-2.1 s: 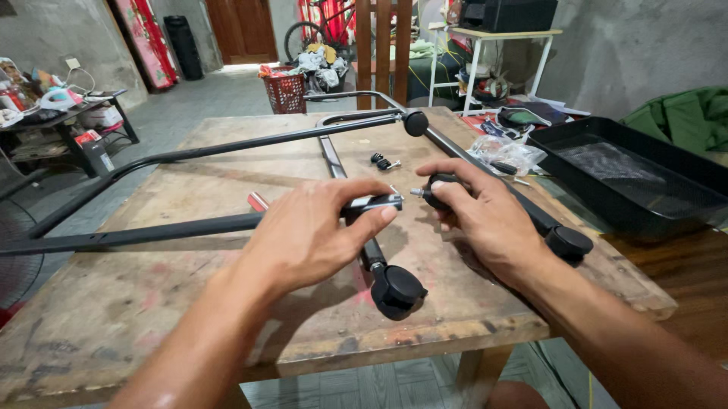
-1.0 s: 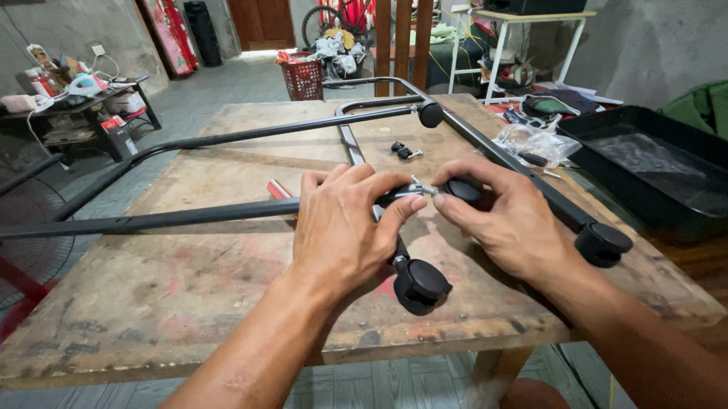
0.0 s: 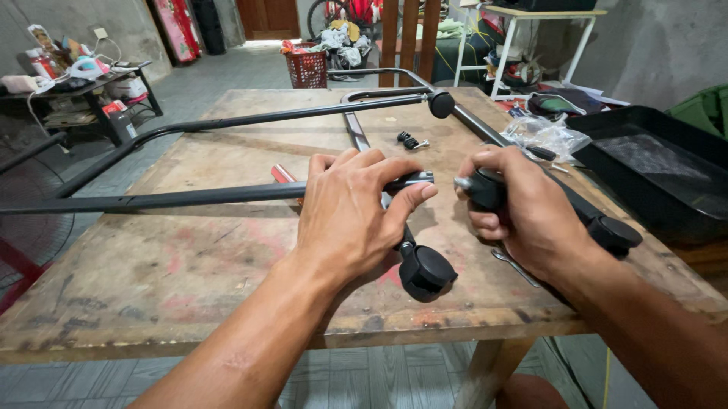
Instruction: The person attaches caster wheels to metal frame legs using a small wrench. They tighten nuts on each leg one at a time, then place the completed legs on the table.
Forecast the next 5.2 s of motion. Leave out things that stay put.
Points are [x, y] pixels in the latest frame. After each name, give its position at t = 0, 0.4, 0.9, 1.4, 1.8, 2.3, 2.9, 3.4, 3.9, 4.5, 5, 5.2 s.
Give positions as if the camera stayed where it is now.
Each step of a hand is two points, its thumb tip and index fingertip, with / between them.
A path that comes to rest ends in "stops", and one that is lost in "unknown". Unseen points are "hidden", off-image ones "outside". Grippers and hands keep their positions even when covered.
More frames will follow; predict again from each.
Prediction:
black caster wheel: [486, 190] [480, 178] [472, 170] [470, 166] [472, 166] [475, 164] [473, 172] [475, 194] [474, 200] [479, 195] [476, 202] [476, 203]
left hand: [431, 187]/[418, 174] [435, 187]/[420, 174] [434, 189]/[422, 174] [437, 188]/[424, 173] [437, 191]/[425, 174] [435, 192]/[425, 177] [434, 190]/[423, 174] [435, 193]/[426, 174] [439, 192]/[429, 174] [447, 196]/[437, 178] [449, 203]/[441, 179] [449, 201]/[444, 180]
right hand: [486, 158]/[468, 178] [461, 194]/[451, 177] [451, 188]/[440, 175] [450, 190]/[434, 167] [448, 182]/[441, 177] [448, 173]/[445, 176] [448, 190]/[442, 190] [456, 173]/[457, 192] [454, 169]/[458, 204] [462, 139]/[471, 214] [452, 144]/[466, 227] [451, 151]/[463, 223]

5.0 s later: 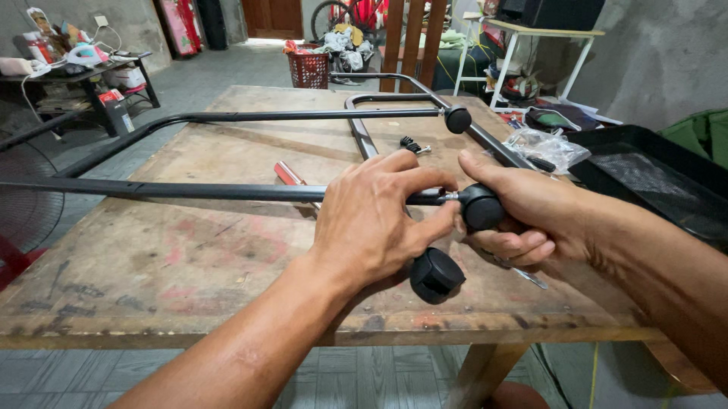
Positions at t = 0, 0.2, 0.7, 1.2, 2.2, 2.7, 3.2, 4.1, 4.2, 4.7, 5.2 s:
black caster wheel: [481, 209] [480, 210] [480, 210] [481, 211] [482, 212] [483, 212] [483, 214] [487, 215] [488, 215] [493, 195] [494, 190]
left hand: [457, 208]/[449, 184] [457, 206]/[452, 185] [452, 212]/[451, 176] [455, 206]/[455, 178] [457, 206]/[452, 185] [453, 212]/[455, 181] [450, 224]/[448, 186] [451, 217]/[452, 193] [451, 217]/[448, 178] [452, 200]/[452, 172] [450, 201]/[449, 170]
right hand: [459, 151]/[470, 232] [458, 157]/[467, 228] [461, 161]/[464, 227] [456, 167]/[465, 228] [460, 160]/[465, 227] [458, 161]/[471, 228] [450, 167]/[474, 230] [466, 168]/[466, 232] [470, 168]/[470, 233] [494, 128]/[480, 214] [468, 195]/[471, 181]

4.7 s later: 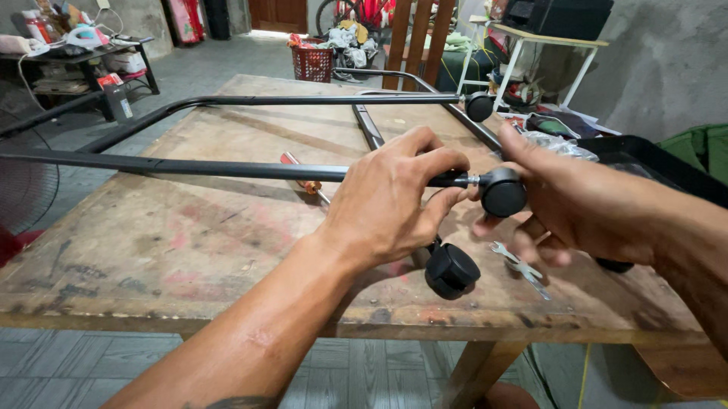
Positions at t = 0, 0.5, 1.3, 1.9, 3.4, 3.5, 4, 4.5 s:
black U-shaped metal leg frame: [227, 169] [228, 169] [227, 175] [225, 170] [191, 178] [182, 174] [205, 106] [262, 87]
black caster wheel: [502, 192] [502, 186] [503, 198] [504, 194] [466, 215] [444, 218] [389, 245] [307, 254]
left hand: [462, 195]/[463, 167] [459, 196]/[460, 165] [452, 215]/[458, 184] [457, 201]/[453, 175] [234, 154]/[256, 165] [230, 156]/[249, 165] [246, 122]/[254, 124] [268, 98]/[279, 110]
right hand: [506, 125]/[487, 211] [476, 191]/[479, 177] [466, 176]/[471, 210] [469, 199]/[480, 173] [443, 216]/[446, 224] [417, 214]/[425, 228] [424, 185]/[416, 206] [542, 351]/[530, 283]

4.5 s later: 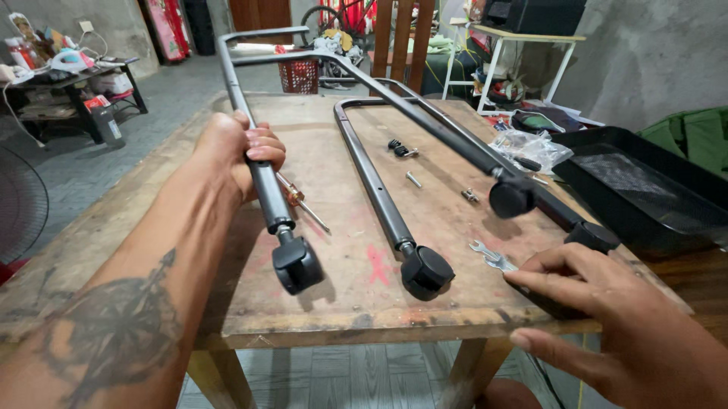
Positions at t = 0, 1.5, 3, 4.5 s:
black U-shaped metal leg frame: [240, 105] [238, 135] [216, 168] [202, 170]
black caster wheel: [297, 265] [211, 280] [173, 309] [144, 297]
small flat silver wrench: [500, 264] [505, 280] [475, 207] [451, 157]
left hand: [247, 115]/[258, 126] [247, 142]/[246, 165] [380, 199]/[388, 221] [386, 134]/[414, 149]
right hand: [524, 345]/[510, 279] [519, 293]/[549, 301] [479, 208]/[476, 230] [472, 133]/[468, 131]

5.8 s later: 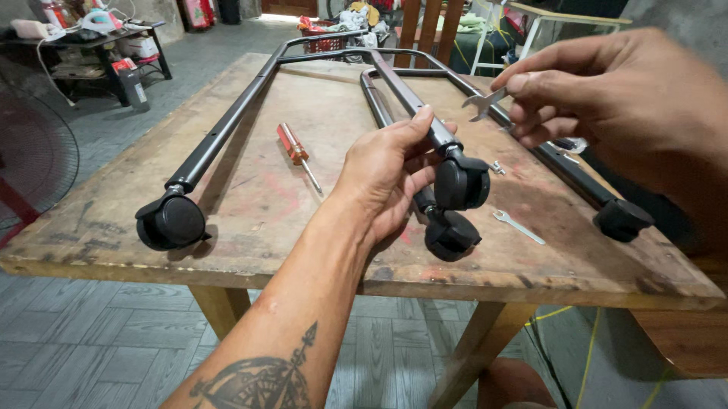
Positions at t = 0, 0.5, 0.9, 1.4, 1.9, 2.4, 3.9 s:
small flat silver wrench: [490, 100] [485, 108] [479, 119] [477, 107] [469, 122] [468, 120] [468, 126]
right hand: [521, 79]/[507, 86] [520, 99]/[515, 93] [507, 108]/[503, 107] [500, 82]/[494, 82] [479, 96]/[474, 92] [479, 94]/[475, 92] [483, 103]/[478, 104]

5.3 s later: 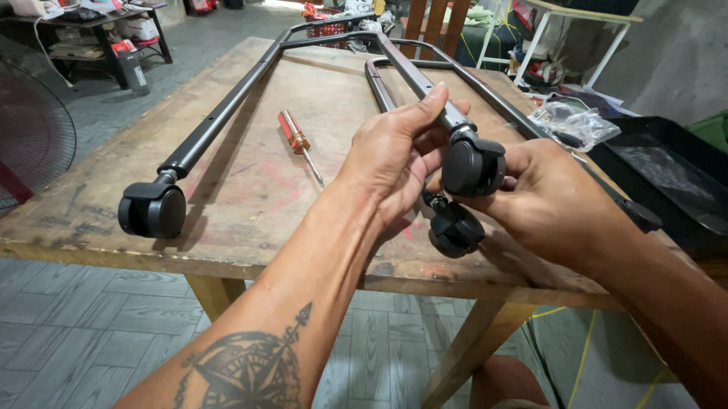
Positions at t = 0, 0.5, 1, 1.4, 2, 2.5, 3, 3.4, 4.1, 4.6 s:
black caster wheel: [152, 210] [151, 210] [153, 210] [154, 213] [158, 211] [158, 204] [161, 203] [166, 207] [149, 180] [159, 202]
small flat silver wrench: hidden hidden [508, 144] [491, 120] [496, 88] [489, 93] [483, 94] [475, 96] [469, 95] [487, 95]
left hand: [437, 88]/[453, 105] [433, 81]/[449, 95] [432, 78]/[453, 94] [433, 82]/[457, 103] [440, 90]/[469, 99] [443, 87]/[464, 95] stops
right hand: [453, 192]/[449, 194] [452, 185]/[437, 184] [514, 139]/[498, 160] [506, 94]/[489, 100] [519, 47]/[493, 54] [504, 60]/[486, 62] [490, 67]/[481, 62] [480, 76]/[467, 74] [468, 67]/[458, 75] [501, 63]/[486, 67]

